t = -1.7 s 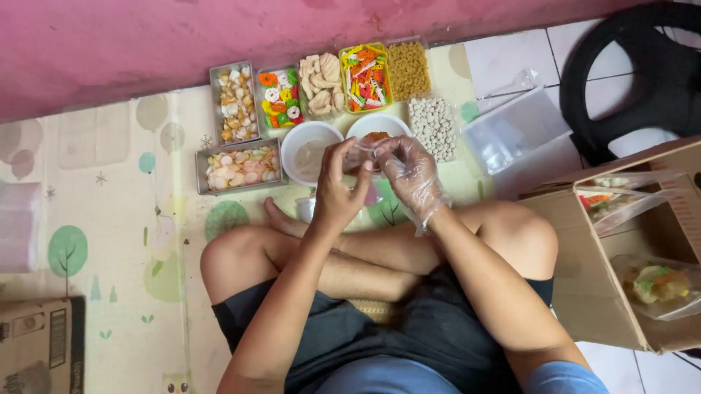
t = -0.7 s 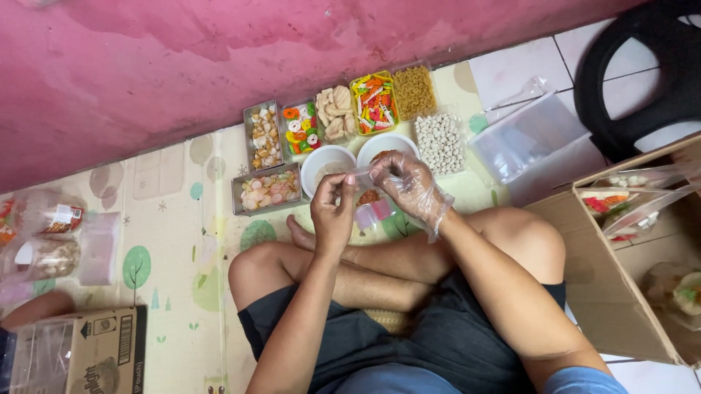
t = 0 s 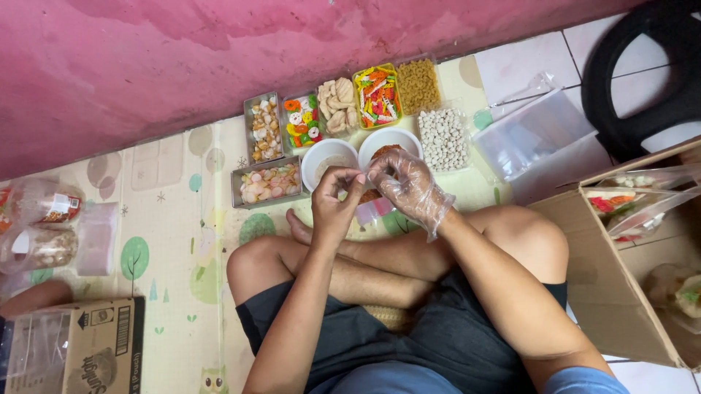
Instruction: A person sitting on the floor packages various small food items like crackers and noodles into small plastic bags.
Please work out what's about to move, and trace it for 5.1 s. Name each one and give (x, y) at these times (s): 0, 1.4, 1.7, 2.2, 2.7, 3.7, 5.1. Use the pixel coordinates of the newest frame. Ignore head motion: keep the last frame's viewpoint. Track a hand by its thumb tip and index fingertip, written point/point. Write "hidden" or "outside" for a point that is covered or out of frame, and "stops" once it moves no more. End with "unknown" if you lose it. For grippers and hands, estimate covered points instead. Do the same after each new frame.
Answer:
small zip bag of red chili powder: (369, 187) (364, 196) (363, 196) (378, 210) (398, 216) stops
small clear zip bag for white seasoning: hidden hidden hidden hidden hidden (349, 212) (336, 179)
left hand: (362, 177)/(357, 173) (352, 189)/(349, 187) (345, 190)/(344, 187) (362, 205)/(362, 205) (385, 207)/(381, 206) (349, 225)/(343, 214) (352, 184)/(345, 191)
right hand: (373, 172)/(367, 171) (365, 185)/(371, 183) (387, 167)/(387, 165) (411, 141)/(407, 141) (409, 142)/(406, 142) (405, 145)/(402, 149) (354, 181)/(355, 177)

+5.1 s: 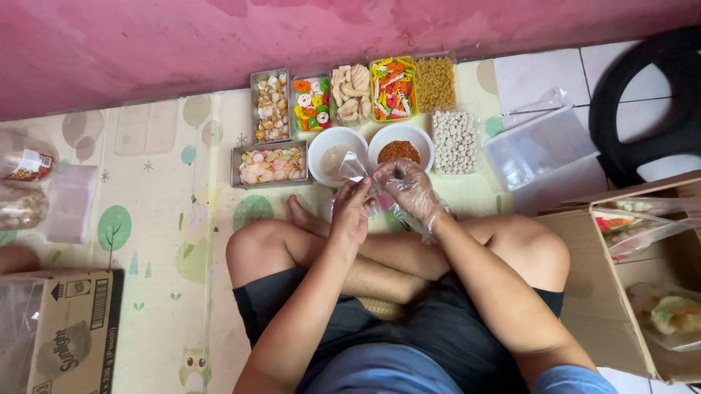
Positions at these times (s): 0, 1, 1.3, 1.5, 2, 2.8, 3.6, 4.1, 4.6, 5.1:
small clear zip bag for white seasoning: (355, 171) (362, 199) (358, 199) (362, 196) (364, 196) (365, 194) (357, 198) (360, 198) (360, 200) (359, 189)
left hand: (369, 177)/(361, 183) (359, 182)/(355, 180) (360, 182)/(356, 182) (360, 182)/(357, 181) (359, 180)/(359, 182) (361, 181)/(361, 180) (358, 184)/(357, 177) (357, 187)/(359, 177) stops
right hand: (375, 174)/(375, 171) (371, 196)/(368, 190) (372, 192)/(370, 188) (369, 191)/(367, 188) (366, 186)/(366, 182) (364, 184)/(366, 179) (363, 175)/(361, 175) (362, 182)/(365, 183) (364, 185)/(365, 184) (361, 190)/(361, 178)

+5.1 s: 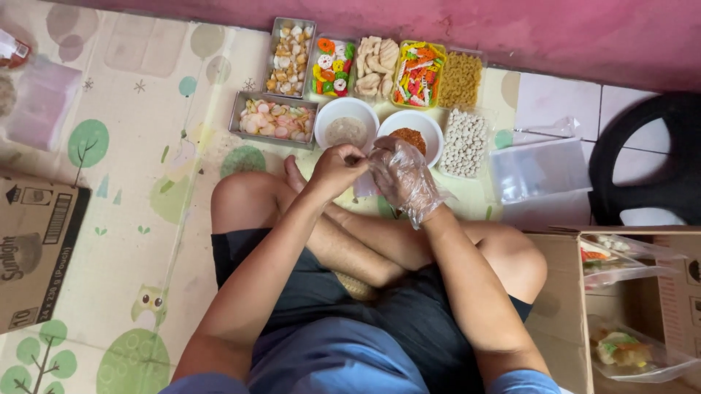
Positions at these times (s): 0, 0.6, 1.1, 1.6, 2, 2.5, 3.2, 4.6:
left hand: (370, 163)/(366, 159) (366, 160)/(365, 156) (369, 160)/(365, 159) (364, 153)/(362, 150) (369, 155)/(366, 154) (370, 154)/(375, 150) (376, 167)/(379, 154) (368, 155)/(369, 149)

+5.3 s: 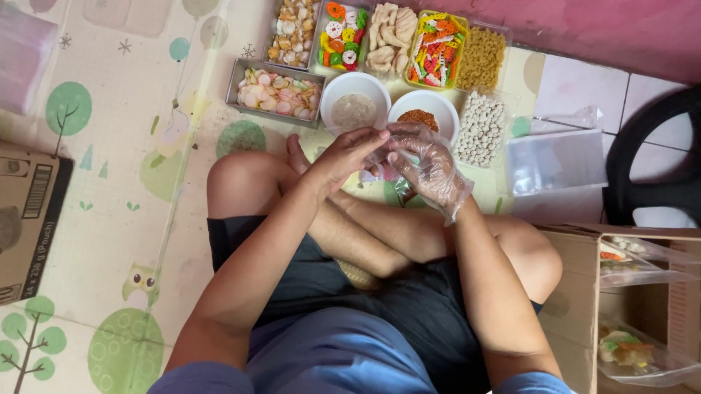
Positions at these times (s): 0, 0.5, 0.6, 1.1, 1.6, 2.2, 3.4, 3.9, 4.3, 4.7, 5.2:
small clear zip bag for white seasoning: (382, 155) (381, 160) (380, 161) (371, 147) (362, 73) (319, 28) (329, 36) (332, 37) (335, 40) (338, 47) (335, 49)
left hand: (389, 134)/(390, 141) (382, 155)/(385, 144) (379, 161)/(382, 143) (386, 169)/(387, 144) (378, 87)/(378, 62) (336, 33)/(324, 7) (338, 48)/(334, 16) (341, 49)/(338, 20) (344, 50)/(341, 24) (346, 56)/(345, 31) (340, 59)/(343, 35)
right hand: (388, 152)/(389, 147) (384, 158)/(381, 154) (383, 159)/(378, 156) (380, 149)/(374, 153) (412, 106)/(416, 96) (321, 127)/(321, 112) (357, 108)/(356, 106) (353, 97)/(353, 111) (357, 103)/(346, 107) (365, 97)/(356, 104) (354, 109)/(352, 105)

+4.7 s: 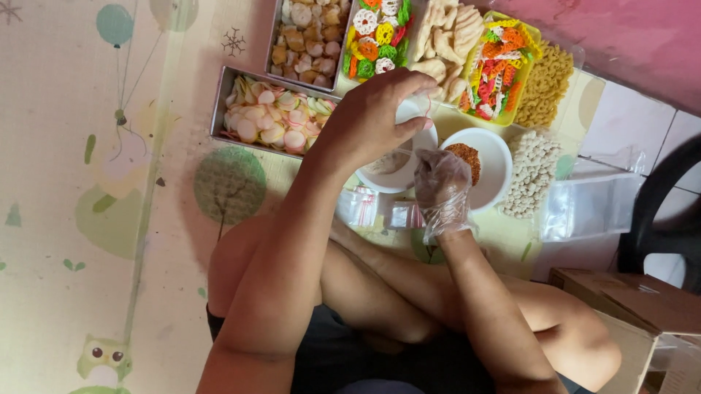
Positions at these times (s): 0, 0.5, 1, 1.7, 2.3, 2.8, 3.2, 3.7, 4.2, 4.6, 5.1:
small clear zip bag for white seasoning: (415, 107) (409, 108) (399, 114) (397, 118) (397, 118) (396, 117) (396, 120) (401, 128) (403, 135) (408, 140) (414, 147)
small clear plastic spoon: (401, 153) (394, 161) (404, 158) (410, 162) (398, 164) (393, 166) (410, 157) (435, 155) (445, 151) (440, 152) (435, 154)
left hand: (426, 124)/(431, 86) (415, 124)/(425, 88) (401, 133)/(412, 96) (398, 137)/(411, 101) (401, 135)/(412, 96) (397, 134)/(412, 97) (397, 138)/(411, 102) (398, 145)/(414, 112) (398, 153)/(413, 121) (401, 157)/(418, 128) (407, 162)/(423, 136)
right hand: (425, 157)/(409, 161) (406, 168)/(402, 159) (421, 167)/(419, 158) (431, 172)/(427, 163) (419, 171)/(411, 166) (412, 173)/(408, 165) (438, 171)/(430, 163) (468, 168)/(464, 162) (482, 163)/(477, 157) (475, 166)/(470, 157) (467, 166)/(467, 155)

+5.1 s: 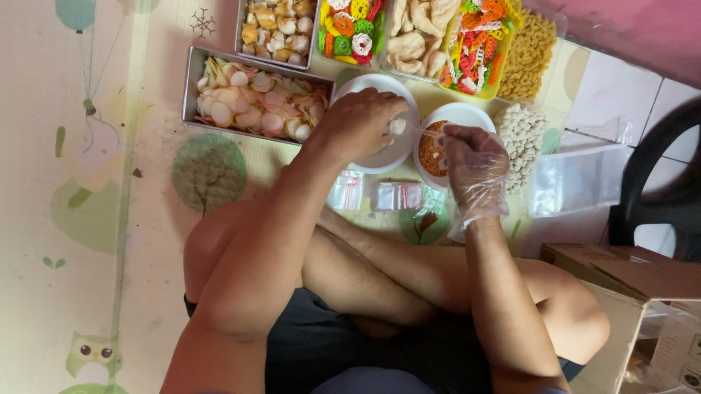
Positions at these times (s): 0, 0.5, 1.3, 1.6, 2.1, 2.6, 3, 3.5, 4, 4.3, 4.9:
small clear zip bag for white seasoning: (394, 124) (398, 126) (384, 79) (406, 65) (469, 207) (558, 306) (586, 333) (610, 371) (618, 378) (612, 378) (602, 379)
left hand: (388, 140)/(403, 112) (388, 143)/(402, 111) (396, 99)/(400, 67) (415, 92)/(423, 46) (474, 229)/(504, 171) (561, 322)/(556, 282) (583, 341)/(572, 326) (600, 361)/(596, 364) (618, 373)/(607, 360) (607, 371)/(599, 358) (589, 360)/(590, 356)
right hand: (447, 139)/(447, 128) (436, 133)/(435, 132) (435, 137)/(427, 134) (409, 149)/(416, 143) (486, 216)/(476, 197) (573, 304)/(567, 295) (603, 336)/(614, 312) (642, 369)/(645, 357) (653, 373)/(652, 367) (651, 379)/(644, 370) (628, 391)/(644, 382)

